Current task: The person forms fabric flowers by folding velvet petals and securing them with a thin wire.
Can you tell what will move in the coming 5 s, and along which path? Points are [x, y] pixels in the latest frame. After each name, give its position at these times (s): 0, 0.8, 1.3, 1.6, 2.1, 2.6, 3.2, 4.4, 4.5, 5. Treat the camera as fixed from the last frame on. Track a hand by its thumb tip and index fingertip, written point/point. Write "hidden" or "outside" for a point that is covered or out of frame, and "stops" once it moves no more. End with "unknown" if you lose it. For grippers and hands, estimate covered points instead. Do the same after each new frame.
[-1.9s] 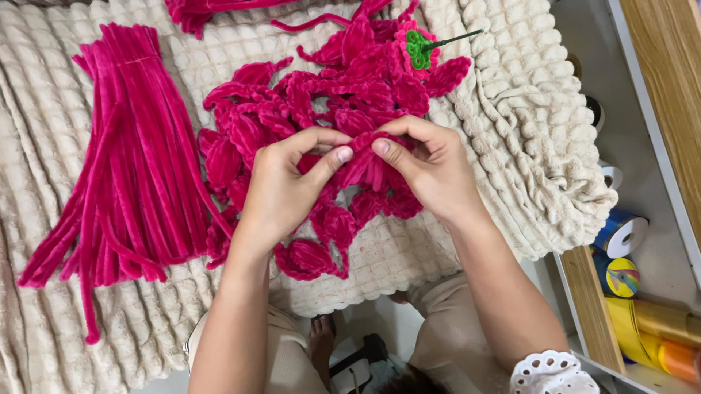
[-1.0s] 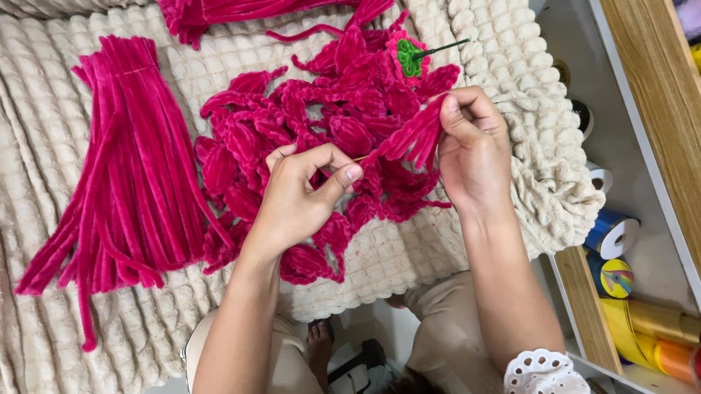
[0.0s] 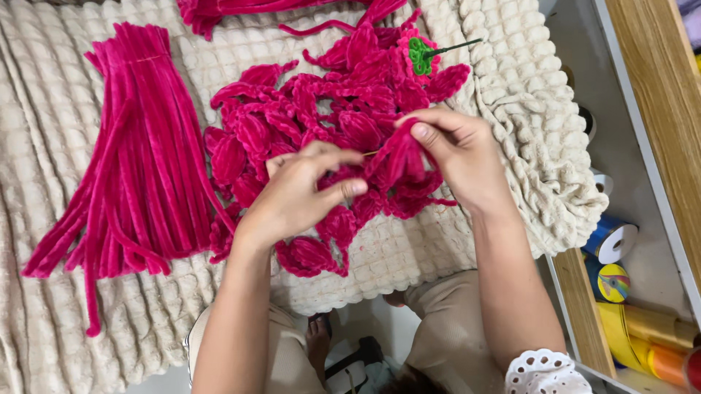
magenta velvet pipe-cleaner petal: [403, 153] [339, 157] [299, 142] [297, 141] [328, 148] [356, 172] [377, 151] [387, 147] [384, 148] [382, 154]
left hand: [363, 188]/[364, 162] [336, 130]/[336, 121] [267, 101]/[269, 96] [260, 97]/[262, 92] [321, 121]/[306, 106] [364, 144]/[360, 136] [362, 162]/[355, 152] [351, 141]/[356, 120] [355, 149]/[359, 118] [381, 174]/[379, 160]
right hand: [408, 126]/[398, 118] [363, 146]/[362, 147] [374, 152]/[372, 157] [373, 150]/[371, 156] [373, 147]/[354, 115] [353, 158]/[350, 155] [385, 121]/[384, 123] [402, 119]/[402, 123] [397, 122]/[398, 124] [384, 130]/[385, 131]

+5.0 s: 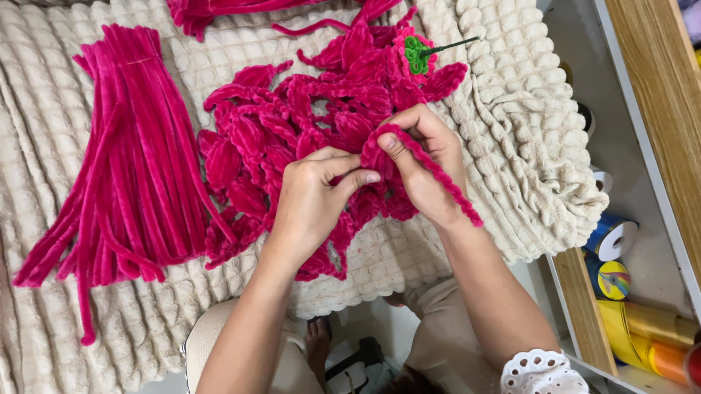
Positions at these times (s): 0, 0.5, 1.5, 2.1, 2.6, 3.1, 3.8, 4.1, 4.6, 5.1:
magenta velvet pipe-cleaner petal: [378, 155] [371, 144] [331, 116] [325, 114] [329, 114] [322, 110] [319, 114] [319, 120] [324, 125] [318, 131]
left hand: [377, 176]/[375, 161] [383, 158]/[382, 152] [357, 129]/[355, 128] [357, 129]/[353, 124] [350, 137]/[352, 125] [345, 130]/[346, 119] [345, 132]/[342, 121] [344, 134]/[342, 129] [358, 136]/[355, 137] [359, 136]/[349, 132]
right hand: [379, 131]/[380, 132] [373, 122]/[376, 114] [362, 147]/[352, 134] [357, 149]/[348, 141] [399, 119]/[400, 91] [367, 141]/[363, 128] [344, 156]/[358, 140] [347, 147]/[354, 132] [358, 142]/[355, 143] [355, 149]/[353, 140]

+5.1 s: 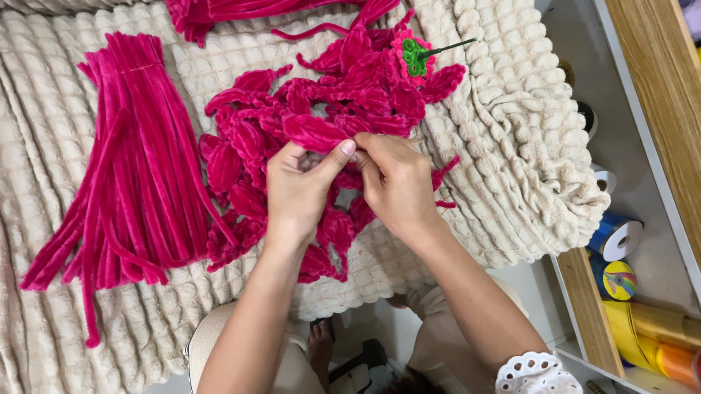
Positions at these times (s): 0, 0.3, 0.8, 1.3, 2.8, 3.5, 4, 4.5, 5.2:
magenta velvet pipe-cleaner petal: [315, 134] [315, 145] [328, 185] [333, 183] [354, 205] [339, 174] [353, 175] [383, 204] [380, 171]
left hand: [357, 138]/[346, 135] [275, 126]/[264, 83] [335, 190]/[324, 204] [327, 189]/[322, 207] [350, 202]/[339, 219] [331, 162]/[331, 163] [342, 173]/[349, 180] [369, 212]/[372, 238] [379, 172]/[389, 192]
right hand: [353, 151]/[351, 142] [365, 156]/[352, 146] [354, 182]/[339, 173] [361, 180]/[340, 173] [353, 201]/[370, 205] [338, 158]/[340, 170] [360, 170]/[359, 168] [373, 196]/[368, 179] [386, 158]/[382, 162]

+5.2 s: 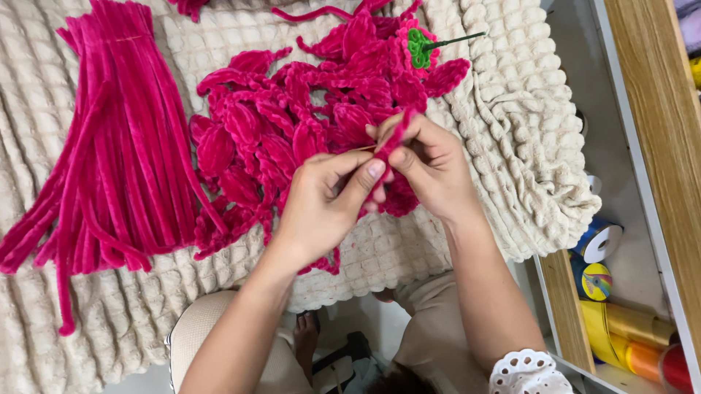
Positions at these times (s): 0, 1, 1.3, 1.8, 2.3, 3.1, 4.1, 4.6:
magenta velvet pipe-cleaner petal: [386, 162] [335, 138] [344, 124] [336, 123] [341, 120] [339, 162] [344, 161] [344, 171]
left hand: [385, 163]/[393, 184] [355, 143]/[341, 118] [359, 137]/[344, 120] [368, 137]/[356, 147] [358, 134]/[351, 158] [334, 120]/[354, 125] [350, 115]/[346, 176] [322, 135]/[337, 167]
right hand: [393, 148]/[387, 153] [362, 171]/[353, 177] [356, 161]/[351, 175] [351, 159]/[348, 174] [350, 161]/[355, 176] [349, 177]/[356, 190] [355, 185]/[368, 197] [366, 175]/[374, 188]

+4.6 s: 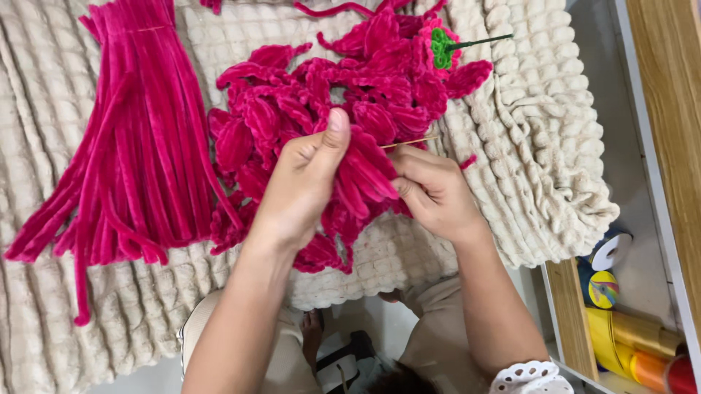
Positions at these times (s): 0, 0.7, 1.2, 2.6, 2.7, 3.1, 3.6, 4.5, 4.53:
magenta velvet pipe-cleaner petal: [363, 170] [361, 153] [351, 176] [359, 177] [367, 178] [398, 127] [406, 159] [395, 174] [393, 174]
left hand: [341, 132]/[354, 166] [338, 127]/[358, 110] [341, 146]/[346, 134] [370, 166]/[375, 125] [374, 164]/[360, 91] [393, 181]/[386, 117] [363, 175]/[392, 148] [401, 191]/[393, 139] [400, 191]/[388, 158]
right hand: [386, 175]/[393, 188] [400, 164]/[394, 146] [382, 190]/[372, 187] [398, 156]/[388, 135] [369, 181]/[369, 144] [407, 131]/[402, 116] [427, 124]/[415, 127] [390, 159]/[389, 154] [389, 156]/[389, 151]

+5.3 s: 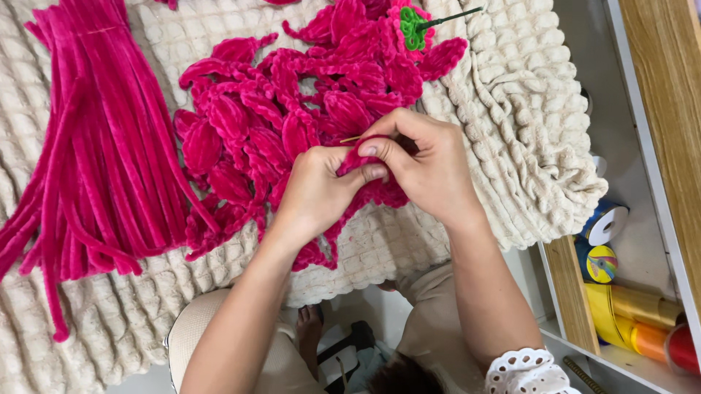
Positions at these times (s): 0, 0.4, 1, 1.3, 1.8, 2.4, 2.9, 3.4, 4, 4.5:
magenta velvet pipe-cleaner petal: [363, 160] [375, 159] [379, 165] [374, 166] [334, 117] [337, 123] [338, 122] [330, 115] [312, 106] [311, 101]
left hand: [394, 165]/[376, 179] [391, 174]/[385, 196] [372, 177]/[376, 156] [383, 182]/[352, 196] [349, 143]/[347, 145] [352, 155]/[351, 161] [356, 153]/[354, 159] [351, 144]/[352, 139] [333, 134]/[336, 118] [326, 130]/[325, 108]
right hand: [356, 141]/[360, 137] [367, 132]/[369, 130] [375, 142]/[373, 136] [364, 142]/[363, 143] [351, 151]/[364, 110] [352, 159]/[346, 167] [342, 163]/[347, 182] [391, 114]/[411, 66] [360, 146]/[357, 131] [350, 163]/[355, 168]

